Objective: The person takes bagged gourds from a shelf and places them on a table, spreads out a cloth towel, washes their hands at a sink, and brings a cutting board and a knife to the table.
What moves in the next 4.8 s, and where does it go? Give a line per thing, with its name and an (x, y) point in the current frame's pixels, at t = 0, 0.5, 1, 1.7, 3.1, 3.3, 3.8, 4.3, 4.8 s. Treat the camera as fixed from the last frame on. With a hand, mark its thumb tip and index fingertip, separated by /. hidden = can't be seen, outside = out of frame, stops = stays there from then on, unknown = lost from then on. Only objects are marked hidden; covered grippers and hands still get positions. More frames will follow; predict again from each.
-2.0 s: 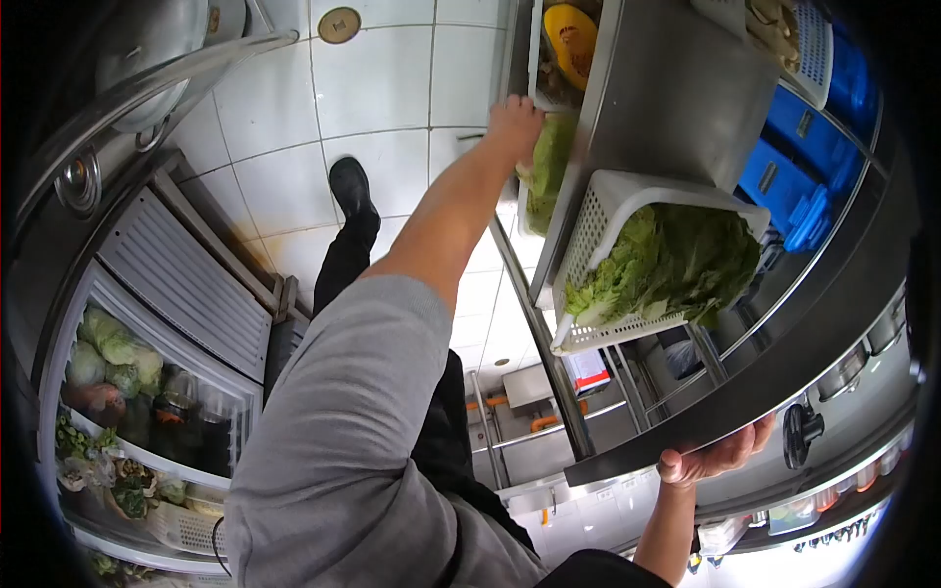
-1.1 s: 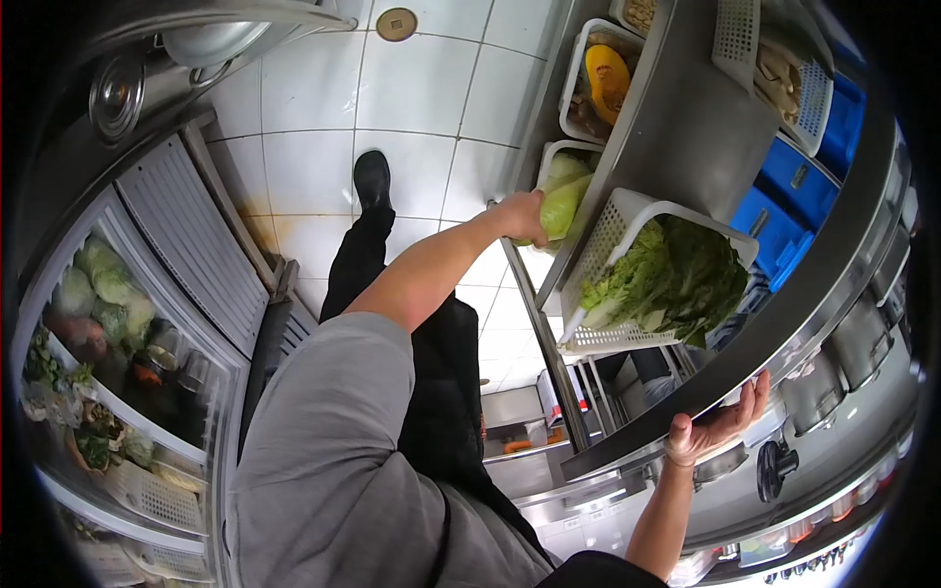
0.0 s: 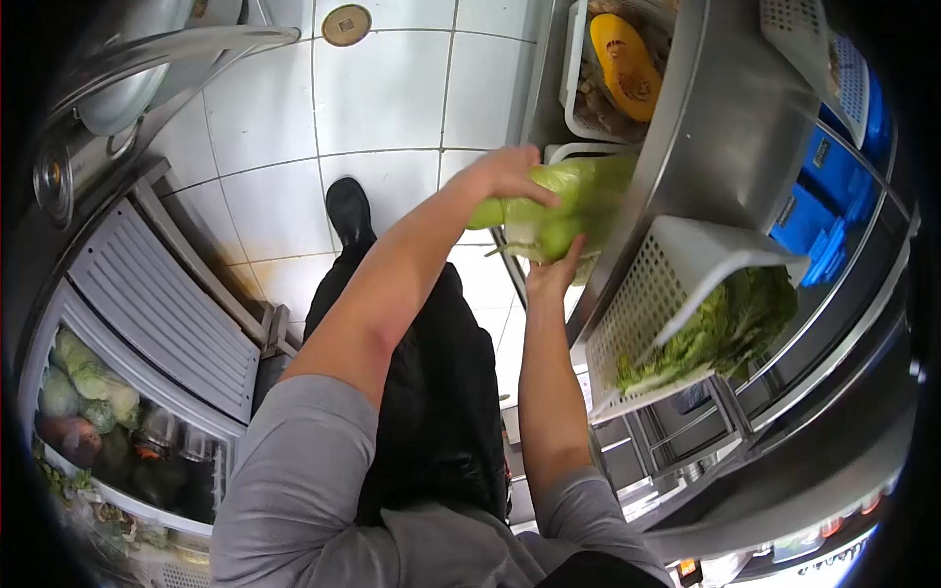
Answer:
green gourds in a plastic bag: (566, 206) (557, 237) (505, 268) hidden (856, 463) stops
left hand: (552, 209)/(535, 171) (530, 263)/(538, 214) (453, 342)/(452, 275) unknown
right hand: (585, 234)/(570, 227) (573, 265)/(564, 247) (528, 299)/(507, 276) unknown

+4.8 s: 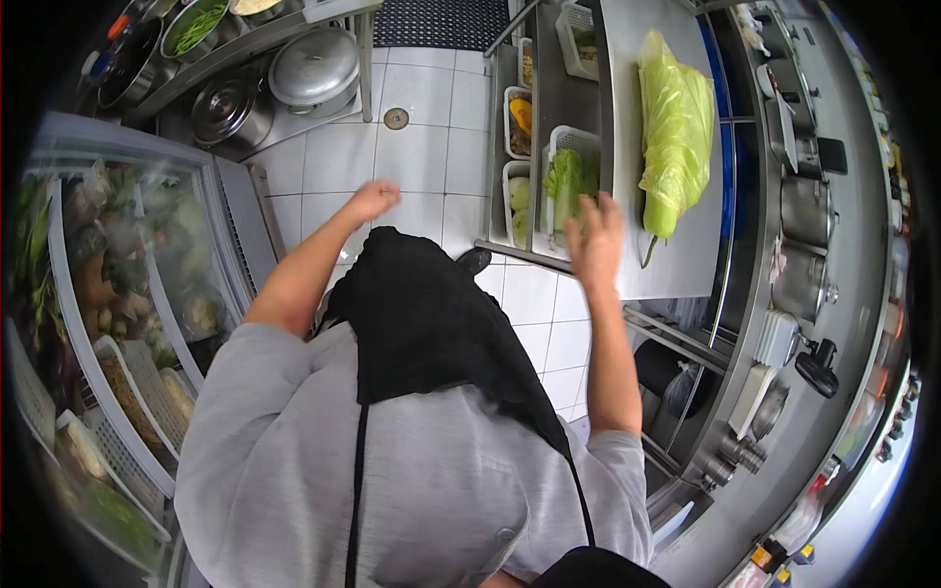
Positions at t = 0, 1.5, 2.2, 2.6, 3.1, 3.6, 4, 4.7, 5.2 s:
left hand: (397, 197)/(396, 199) (352, 242)/(352, 240) (359, 245)/(364, 243) (370, 252)/(370, 242) (366, 228)/(364, 220) (442, 244)/(441, 238) (510, 306)/(504, 301) (660, 356)/(659, 356) (699, 315)/(702, 312)
right hand: (568, 223)/(585, 198) (603, 236)/(626, 216) (602, 234)/(626, 214) (605, 237)/(630, 215) (603, 236)/(629, 222) (579, 333)/(604, 324) (509, 443)/(507, 443) (595, 381)/(590, 382) (631, 355)/(627, 353)

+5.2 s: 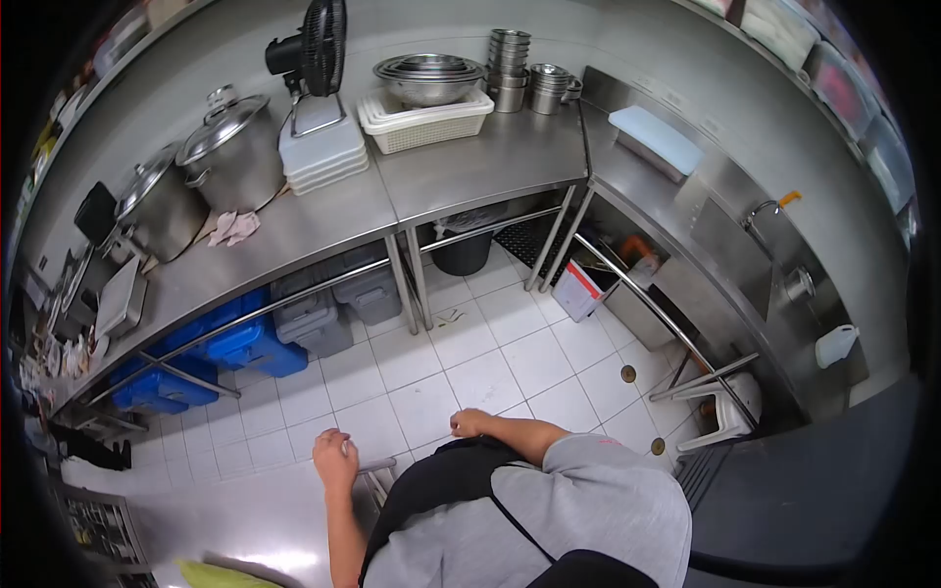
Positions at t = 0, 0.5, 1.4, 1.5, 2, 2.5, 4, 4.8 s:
left hand: (349, 446)/(343, 439) (321, 437)/(312, 440) (319, 443)/(314, 450) (318, 441)/(313, 447) (312, 442)/(309, 445) (395, 404)/(400, 404) (303, 428)/(300, 424) (280, 438)/(273, 446)
right hand: (454, 433)/(455, 428) (517, 407)/(520, 407) (462, 362)/(461, 361) (472, 375)/(469, 372) (483, 379)/(484, 377) (511, 400)/(510, 397) (429, 371)/(442, 369) (227, 241)/(222, 231)

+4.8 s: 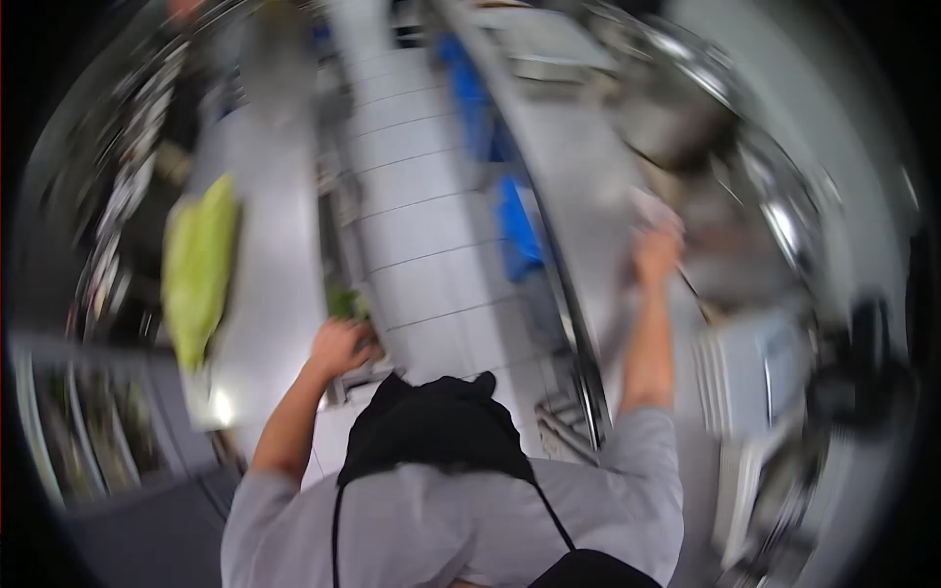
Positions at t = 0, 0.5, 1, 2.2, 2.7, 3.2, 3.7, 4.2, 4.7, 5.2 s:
green gourds in a plastic bag: (200, 269) (200, 269) (189, 248) (226, 189) stops
pale pink cloth towel: (656, 213) (618, 269) (321, 365) (211, 357) (206, 366) (209, 337) (186, 258) (231, 349) (253, 334) (255, 329)
left hand: (369, 351)/(361, 337) (217, 335)/(182, 316) (210, 315)/(188, 279) (187, 347)/(187, 324) (161, 375)/(142, 344) (152, 313)/(159, 302) (122, 232)/(131, 237) (190, 383)/(191, 373) (221, 368)/(203, 333) (220, 428)/(215, 411)
right hand: (643, 232)/(656, 222) (627, 289)/(624, 280) (313, 374)/(317, 373) (175, 348)/(180, 334) (160, 358)/(180, 361) (185, 335)/(194, 315) (177, 224)/(178, 217) (238, 392)/(244, 381) (245, 324)/(252, 290) (250, 323)/(260, 291)

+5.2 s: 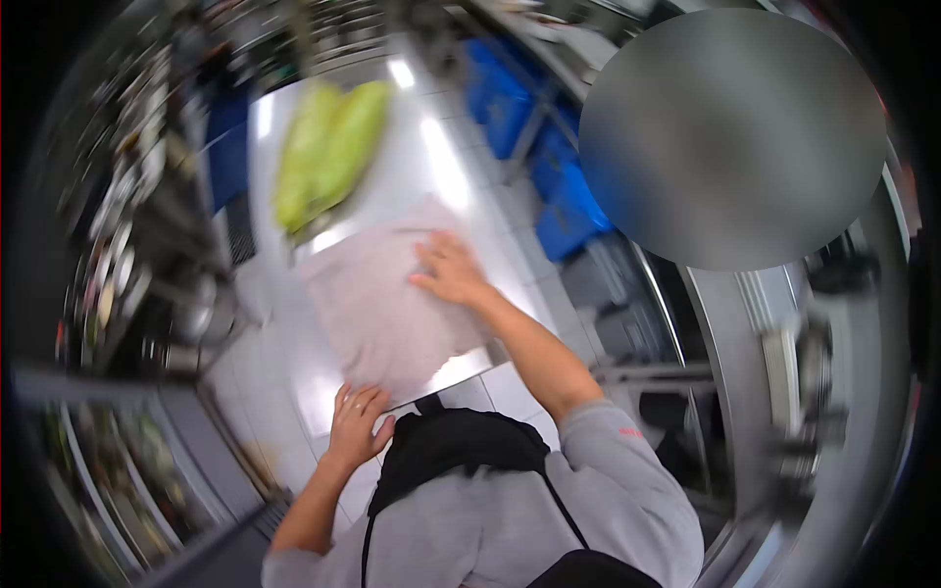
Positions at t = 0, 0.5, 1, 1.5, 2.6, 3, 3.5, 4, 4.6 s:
pale blue cutting board: hidden hidden (752, 569) (752, 569) (750, 575) outside outside (745, 555) (645, 539)
left hand: (390, 419)/(388, 395) (581, 450)/(592, 443) (519, 446)/(513, 447) (704, 502)/(695, 502) (772, 531)/(770, 529) (791, 563)/(793, 559) outside (743, 555)/(749, 541) outside/(588, 578)
right hand: (416, 280)/(423, 244) (571, 499)/(572, 494) (538, 578)/(530, 580) (664, 554)/(656, 553) outside outside outside outside (679, 551)/(667, 540)

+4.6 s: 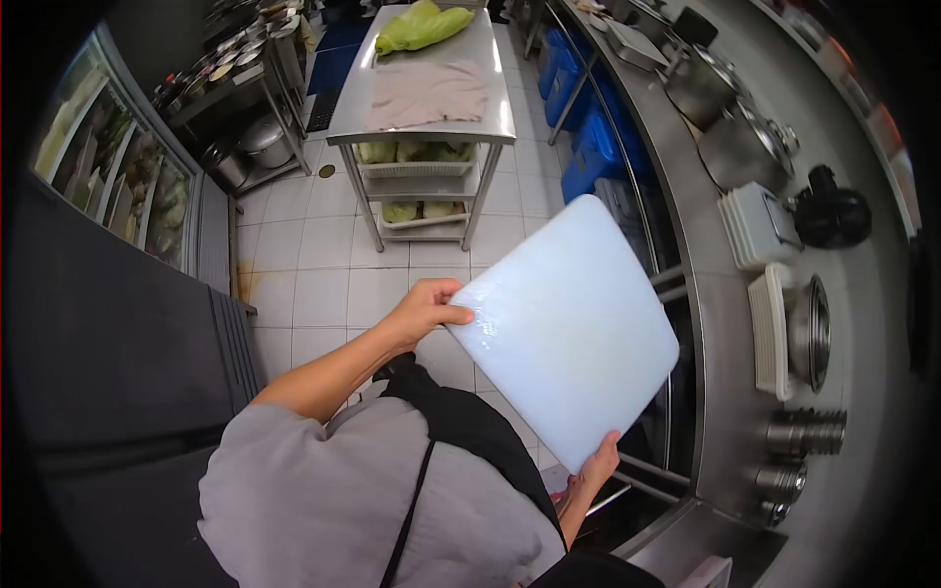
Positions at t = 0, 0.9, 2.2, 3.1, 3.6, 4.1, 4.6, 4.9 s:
pale blue cutting board: (566, 331) (431, 92) (431, 78) (413, 84) stops
left hand: (471, 317)/(476, 304) (365, 113)/(364, 122) (390, 87)/(373, 74) (388, 99)/(372, 88) (401, 76)/(378, 89) (470, 21)/(470, 23) outside outside
right hand: (616, 432)/(603, 422) (499, 96)/(500, 115) (487, 63)/(497, 64) (517, 100)/(517, 111) (590, 163)/(590, 157) (568, 52)/(569, 56) (559, 4)/(558, 5) outside

